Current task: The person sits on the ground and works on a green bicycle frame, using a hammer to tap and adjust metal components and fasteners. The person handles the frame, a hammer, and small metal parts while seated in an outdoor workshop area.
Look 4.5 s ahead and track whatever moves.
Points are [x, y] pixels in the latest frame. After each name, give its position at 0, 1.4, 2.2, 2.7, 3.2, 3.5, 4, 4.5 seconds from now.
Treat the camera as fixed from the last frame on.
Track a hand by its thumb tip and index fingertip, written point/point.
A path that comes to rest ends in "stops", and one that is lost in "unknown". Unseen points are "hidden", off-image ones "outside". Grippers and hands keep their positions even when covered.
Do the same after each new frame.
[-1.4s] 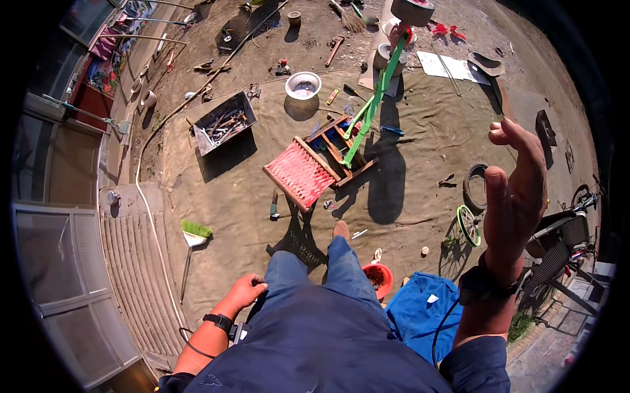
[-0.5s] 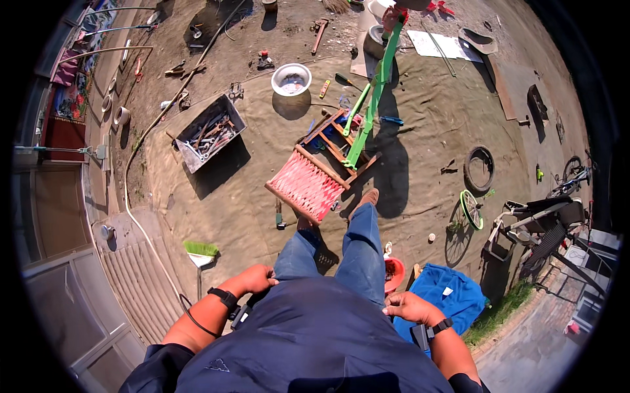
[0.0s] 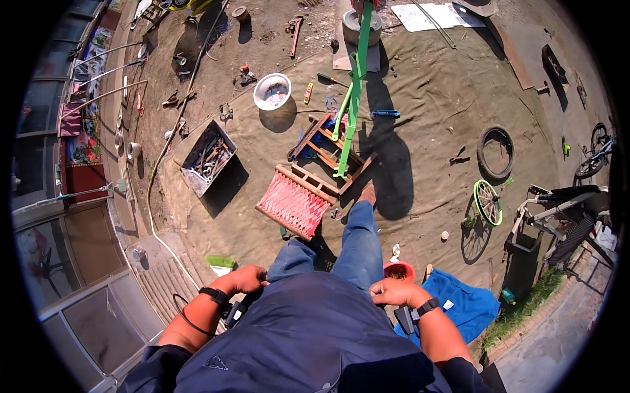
green metal tricycle frame with wheels: [358, 88] [358, 88] [358, 88] [347, 94] [337, 90] [331, 91] [323, 96] [323, 101]
left hand: [268, 285]/[265, 282] [249, 174]/[242, 177] [317, 148]/[315, 145] [315, 148]/[314, 144] unknown
right hand: [372, 302]/[378, 302] [342, 177]/[342, 180] [354, 157]/[363, 154] [354, 157]/[359, 157] [345, 153]/[347, 156] [341, 150]/[344, 153] [338, 147]/[340, 150] [334, 142]/[334, 145]

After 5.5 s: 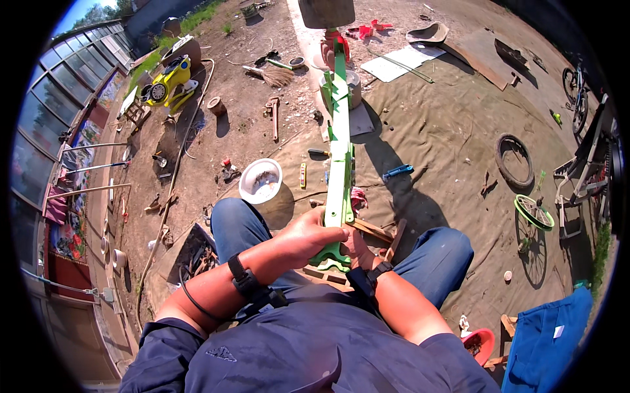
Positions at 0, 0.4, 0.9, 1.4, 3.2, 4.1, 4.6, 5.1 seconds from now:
green metal tricycle frame with wheels: [341, 123] [335, 120] [308, 113] [280, 119] [281, 143] stops
left hand: [347, 232]/[353, 221] [341, 225]/[345, 219] [316, 209]/[321, 202] [291, 215]/[292, 208] [320, 218]/[323, 225] [321, 226]/[322, 230] stops
right hand: [335, 222]/[320, 221] [327, 227]/[320, 227] [320, 212]/[321, 215] [316, 205]/[319, 206] [349, 207]/[349, 216] [352, 211]/[352, 219] stops

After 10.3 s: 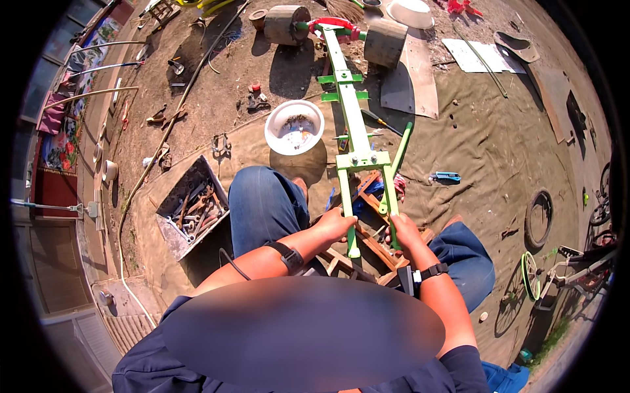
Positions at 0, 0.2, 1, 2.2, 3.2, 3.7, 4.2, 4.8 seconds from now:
green metal tricycle frame with wheels: [352, 116] [353, 116] [352, 116] [354, 117] [352, 116] [353, 117] [352, 117] [350, 138]
left hand: [356, 219]/[353, 220] [355, 219]/[353, 220] [355, 219]/[353, 219] [352, 215]/[352, 219] [352, 216]/[351, 219] [352, 216]/[353, 220] [343, 205]/[338, 199] [297, 116]/[297, 106]
right hand: [391, 213]/[389, 220] [392, 213]/[389, 219] [391, 213]/[389, 220] [392, 213]/[389, 220] [391, 212]/[388, 222] [391, 213]/[389, 223] [389, 215]/[388, 222] [376, 234]/[381, 237]

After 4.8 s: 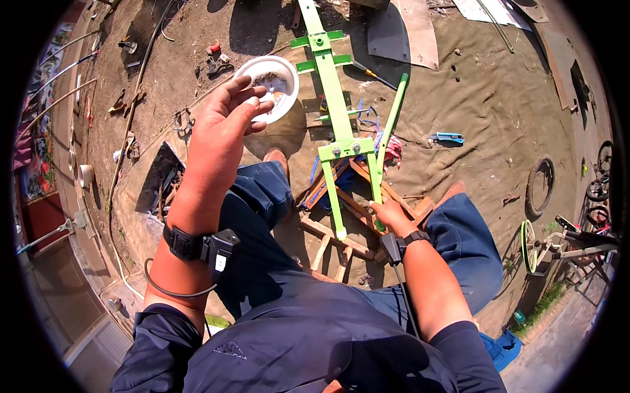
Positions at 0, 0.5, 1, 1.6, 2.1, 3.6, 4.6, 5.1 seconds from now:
green metal tricycle frame with wheels: [334, 96] [336, 98] [327, 95] [323, 86] [323, 86] [323, 86] [339, 93] [337, 96]
rusty metal hammer: [316, 169] [316, 169] [316, 169] [316, 169] [299, 170] [259, 122] [260, 140] [298, 135]
left hand: [251, 96]/[252, 77] [230, 88]/[236, 78] [202, 101]/[209, 91] [182, 129]/[187, 120] [181, 134]/[187, 127] [204, 137]/[205, 128] [287, 175]/[290, 182] [311, 165]/[317, 170]
right hand: [371, 204]/[376, 206] [372, 200]/[377, 202] [326, 189]/[328, 187] [316, 188]/[317, 184] [326, 177]/[329, 176] [293, 150]/[289, 140] [341, 201]/[352, 190] [337, 205]/[348, 193]

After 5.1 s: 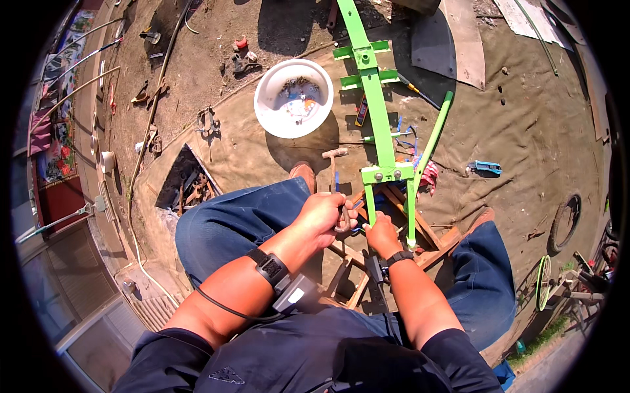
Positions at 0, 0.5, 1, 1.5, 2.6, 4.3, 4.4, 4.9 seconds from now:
rusty metal hammer: [334, 183] [339, 178] [326, 178] [321, 180] [331, 175] [332, 175] [328, 174] [320, 176]
left hand: [343, 196]/[349, 204] [347, 196]/[351, 203] [340, 199]/[343, 204] [338, 199]/[342, 203] [338, 197]/[340, 200] stops
right hand: [366, 227]/[377, 214] [361, 229]/[372, 220] [359, 229]/[370, 220] [356, 229]/[367, 220] stops

